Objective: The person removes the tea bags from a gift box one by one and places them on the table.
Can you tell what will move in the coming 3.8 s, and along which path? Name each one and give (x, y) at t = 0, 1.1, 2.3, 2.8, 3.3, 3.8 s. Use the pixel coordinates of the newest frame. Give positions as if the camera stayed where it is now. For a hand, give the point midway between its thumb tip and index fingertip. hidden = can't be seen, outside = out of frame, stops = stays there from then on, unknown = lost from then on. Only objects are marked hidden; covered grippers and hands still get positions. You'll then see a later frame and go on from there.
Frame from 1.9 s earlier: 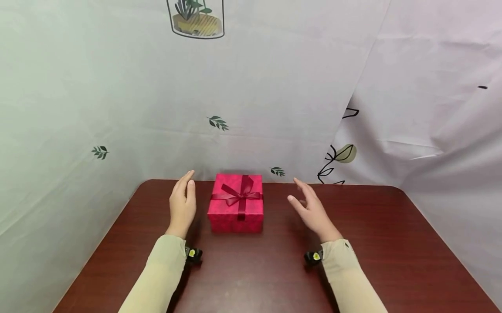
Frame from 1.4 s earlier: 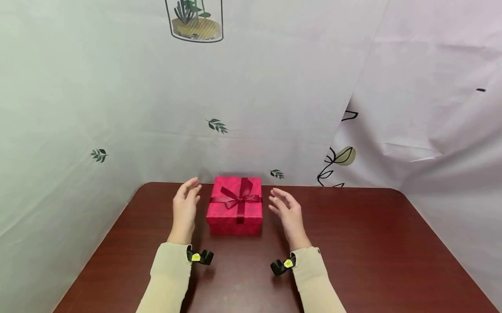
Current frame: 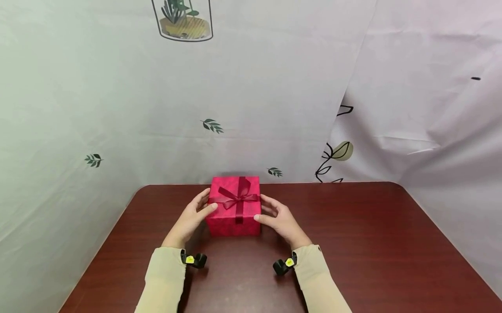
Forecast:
red gift box lid with ribbon bow: (235, 197) (233, 189) (194, 192) (179, 197) (173, 203) (175, 206)
left hand: (207, 198) (205, 189) (159, 181) (142, 188) (136, 197) (142, 203)
right hand: (254, 206) (255, 201) (216, 209) (195, 212) (188, 217) (181, 220)

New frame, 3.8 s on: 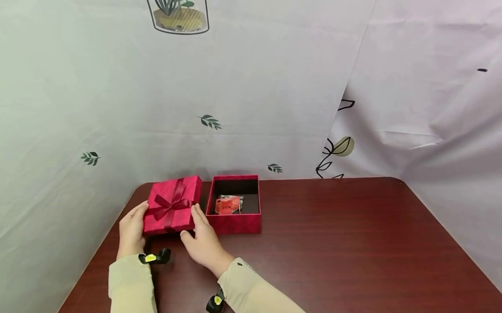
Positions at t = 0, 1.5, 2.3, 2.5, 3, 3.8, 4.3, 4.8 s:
red gift box lid with ribbon bow: (172, 205) (174, 212) (173, 213) (160, 214) stops
left hand: (140, 201) (141, 207) (139, 201) (142, 195) (162, 181) (204, 189) (209, 197) (209, 199)
right hand: (180, 219) (186, 223) (181, 229) (182, 228) (216, 208) (236, 188) (231, 188) (232, 194)

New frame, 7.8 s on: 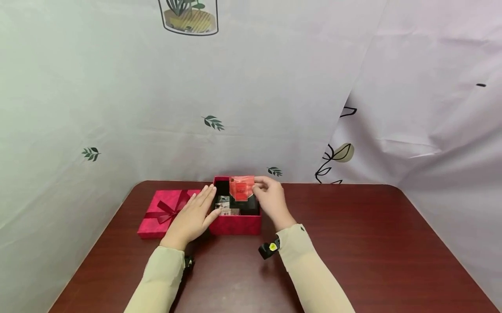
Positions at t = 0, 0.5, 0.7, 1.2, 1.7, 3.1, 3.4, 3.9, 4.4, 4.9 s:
red and black tea bag: (243, 191) (267, 189) (277, 189) (283, 201) (277, 205) stops
right hand: (249, 184) (278, 183) (288, 183) (292, 195) (284, 199) (280, 196) (270, 189) (248, 187) (238, 187) (231, 192)

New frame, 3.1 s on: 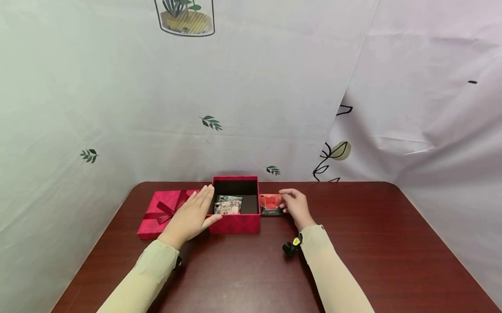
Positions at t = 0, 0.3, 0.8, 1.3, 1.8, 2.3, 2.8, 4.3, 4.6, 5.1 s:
beige and black tea bag: (227, 208) (227, 208) (227, 208) (227, 208) (227, 208) (227, 208) (226, 207) (225, 204) (227, 199) (239, 196)
right hand: (279, 195) (268, 187) (246, 186) (236, 186) (230, 191) (233, 202) (227, 198) (225, 192) (229, 187) (244, 183)

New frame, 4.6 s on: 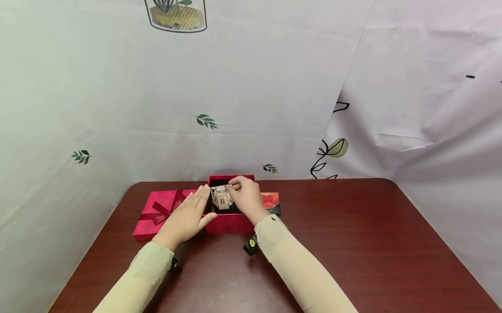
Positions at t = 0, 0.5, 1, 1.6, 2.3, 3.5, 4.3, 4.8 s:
beige and black tea bag: (223, 199) (234, 195) (251, 191) (278, 188) (293, 198) (292, 203) stops
right hand: (225, 187) (240, 183) (261, 178) (289, 175) (303, 187) (300, 194) (267, 188) (239, 189)

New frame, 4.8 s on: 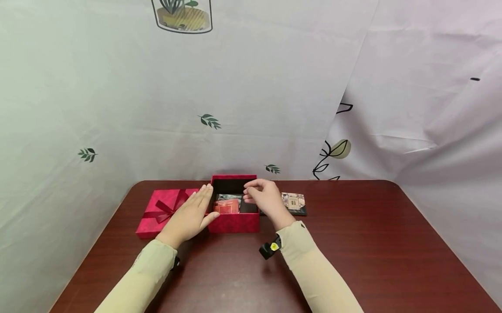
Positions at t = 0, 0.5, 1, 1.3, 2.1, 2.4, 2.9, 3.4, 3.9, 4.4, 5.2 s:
red and black tea bag: (227, 207) (227, 207) (227, 207) (227, 207) (224, 207) (224, 207) (224, 204) (225, 199) (235, 193) (246, 189) (292, 187)
right hand: (242, 188) (232, 189) (232, 198) (231, 199) (228, 204) (226, 206) (226, 196) (225, 189) (234, 184) (255, 179) (304, 175)

